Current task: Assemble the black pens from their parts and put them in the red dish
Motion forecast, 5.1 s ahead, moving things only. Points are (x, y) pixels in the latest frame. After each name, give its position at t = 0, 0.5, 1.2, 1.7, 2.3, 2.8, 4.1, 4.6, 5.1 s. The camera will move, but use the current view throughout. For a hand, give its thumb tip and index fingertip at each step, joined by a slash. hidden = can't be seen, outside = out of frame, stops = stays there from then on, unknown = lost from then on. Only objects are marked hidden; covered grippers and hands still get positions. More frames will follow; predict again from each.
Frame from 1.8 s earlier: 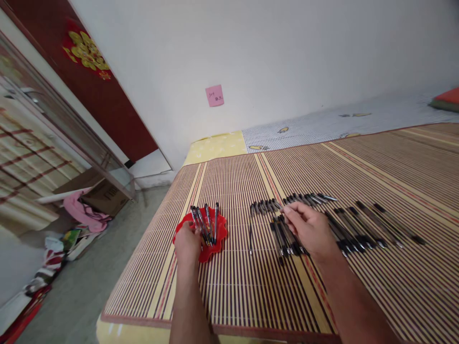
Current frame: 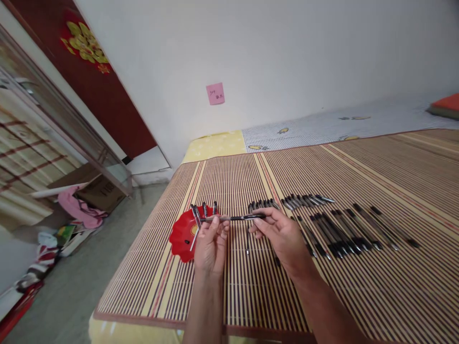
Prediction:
black pen: (224, 219) (234, 220) (186, 229) (233, 227) (190, 222) stops
black pen: (195, 216) (195, 216) (195, 216) (195, 216) (195, 216) (203, 217) (278, 259) (275, 256) (239, 226)
left hand: (219, 216)/(217, 217) (221, 216)/(219, 216) (187, 222)/(180, 214) (243, 227)/(241, 224) (195, 225)/(191, 227) (199, 219)/(197, 229) (255, 243)/(248, 250) (260, 243)/(255, 251) (226, 224)/(223, 223)
right hand: (255, 218)/(253, 214) (249, 224)/(245, 218) (243, 232)/(240, 224) (244, 226)/(241, 227) (254, 220)/(251, 222) (260, 215)/(256, 217) (253, 216)/(254, 224) (259, 215)/(257, 220) (278, 205)/(276, 204)

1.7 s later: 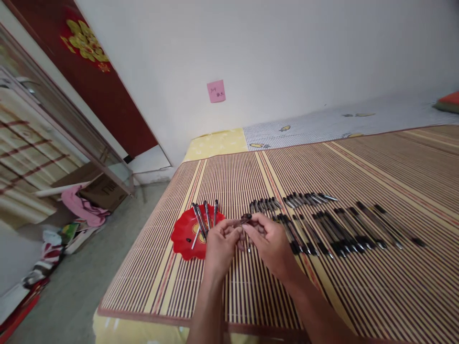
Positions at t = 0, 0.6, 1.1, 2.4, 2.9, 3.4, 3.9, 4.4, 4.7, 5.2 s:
black pen: (235, 225) (192, 220) stops
black pen: (199, 220) (199, 220) (201, 215) (277, 257) (280, 254) (243, 223) (220, 223) (248, 221) (261, 231) (184, 225)
left hand: (245, 225)/(243, 222) (196, 224)/(192, 225) (200, 217)/(198, 227) (257, 241)/(249, 248) (262, 241)/(256, 249) (228, 222)/(224, 222) (213, 220)/(210, 219) (220, 222)/(219, 217) (250, 240)/(253, 237) (187, 228)/(182, 230)
right hand: (246, 224)/(243, 225) (256, 218)/(252, 220) (262, 213)/(257, 215) (255, 214)/(255, 222) (260, 213)/(258, 218) (280, 203)/(278, 202) (250, 217)/(250, 215) (259, 212)/(259, 211) (260, 212)/(259, 210) (260, 213)/(255, 208)

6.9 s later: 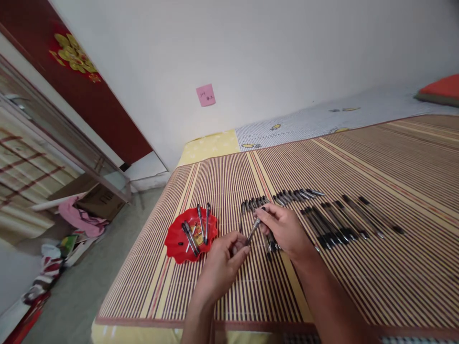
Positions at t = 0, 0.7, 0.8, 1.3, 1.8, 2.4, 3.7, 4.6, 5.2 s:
black pen: (251, 234) (201, 227) (200, 227) (203, 227) (179, 227) (185, 238) stops
black pen: (201, 222) (201, 222) (201, 222) (201, 222) (201, 222) (201, 222) (240, 239) (207, 222) (207, 222)
left hand: (249, 247)/(247, 253) (213, 223)/(209, 224) (209, 222)/(204, 224) (216, 224)/(210, 224) (186, 223)/(183, 228) (184, 242)/(193, 232) (248, 245)/(243, 249) (209, 222)/(207, 219) (209, 221)/(206, 219)
right hand: (255, 209)/(257, 221) (258, 203)/(255, 203) (247, 209)/(244, 208) (235, 217)/(233, 212) (231, 222)/(229, 215) (240, 218)/(237, 219) (247, 211)/(250, 218) (242, 211)/(240, 205) (244, 210)/(242, 205)

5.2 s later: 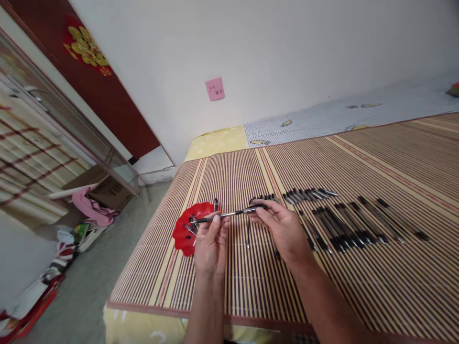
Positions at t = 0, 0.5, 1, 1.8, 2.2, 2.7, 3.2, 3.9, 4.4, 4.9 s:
black pen: (199, 229) (199, 229) (199, 229) (199, 229) (199, 229) (198, 218) (203, 215) (210, 212) stops
black pen: (197, 231) (197, 231) (197, 231) (197, 231) (197, 231) (196, 218) (201, 215) (208, 210) stops
black pen: (190, 230) (190, 230) (190, 230) (190, 230) hidden hidden hidden (212, 213) stops
black pen: (219, 216) (222, 221) (256, 229) (257, 228) (187, 224) (194, 217) hidden hidden hidden hidden
left hand: (219, 216)/(215, 214) (223, 217)/(225, 216) (253, 235)/(260, 229) (254, 236)/(258, 237) (196, 228)/(192, 232) (201, 226)/(193, 218) unknown
right hand: (256, 207)/(253, 201) (271, 200)/(268, 198) (275, 199)/(268, 187) (258, 215)/(248, 203) (253, 216)/(247, 209) (259, 213)/(253, 208) stops

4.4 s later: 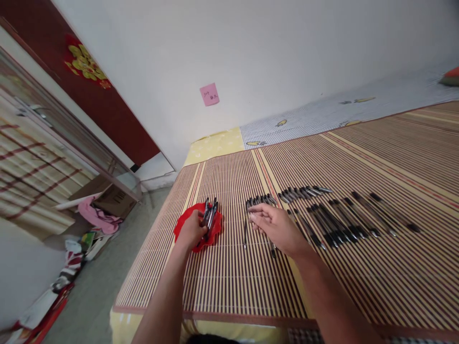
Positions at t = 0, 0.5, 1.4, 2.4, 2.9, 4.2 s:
clear pen barrel with black grip: hidden hidden (286, 229) (283, 234) (282, 236) (248, 239)
right hand: (251, 215)/(247, 212) (252, 214)/(248, 211) (289, 191)/(283, 193) (256, 214)/(253, 215) (285, 244)/(286, 250) (250, 237)/(256, 245)

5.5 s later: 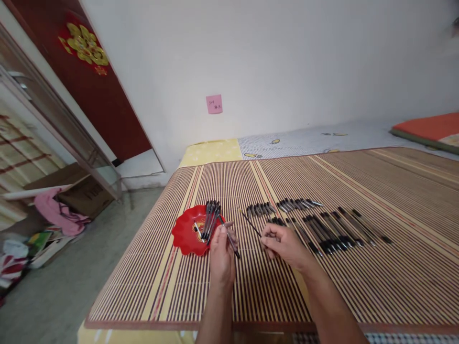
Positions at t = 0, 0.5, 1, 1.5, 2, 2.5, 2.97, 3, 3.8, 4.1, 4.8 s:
thin black ink refill: (253, 226) (242, 238) (244, 234) (248, 230) (257, 225) (285, 215) (292, 215) (292, 215) hidden hidden hidden
clear pen barrel with black grip: (231, 240) (232, 248) (230, 246) (231, 249) (231, 231) (249, 231) (253, 236) (253, 236) (261, 239) (265, 254) (267, 248)
left hand: (225, 226)/(229, 223) (234, 228)/(230, 233) (233, 227)/(225, 232) (234, 228)/(228, 231) (246, 231)/(242, 233) (251, 232)/(255, 228) (259, 237)/(262, 229) (259, 237)/(262, 229) (264, 240)/(268, 240) (268, 244)/(270, 251) (271, 245)/(264, 249)
right hand: (261, 238)/(265, 242) (253, 250)/(256, 251) (251, 239)/(256, 234) (256, 231)/(255, 228) (266, 220)/(264, 219) (299, 209)/(298, 212) (307, 205)/(307, 208) (307, 205)/(307, 208) (269, 227)/(266, 226) (272, 230)/(269, 230) (268, 227)/(267, 227)

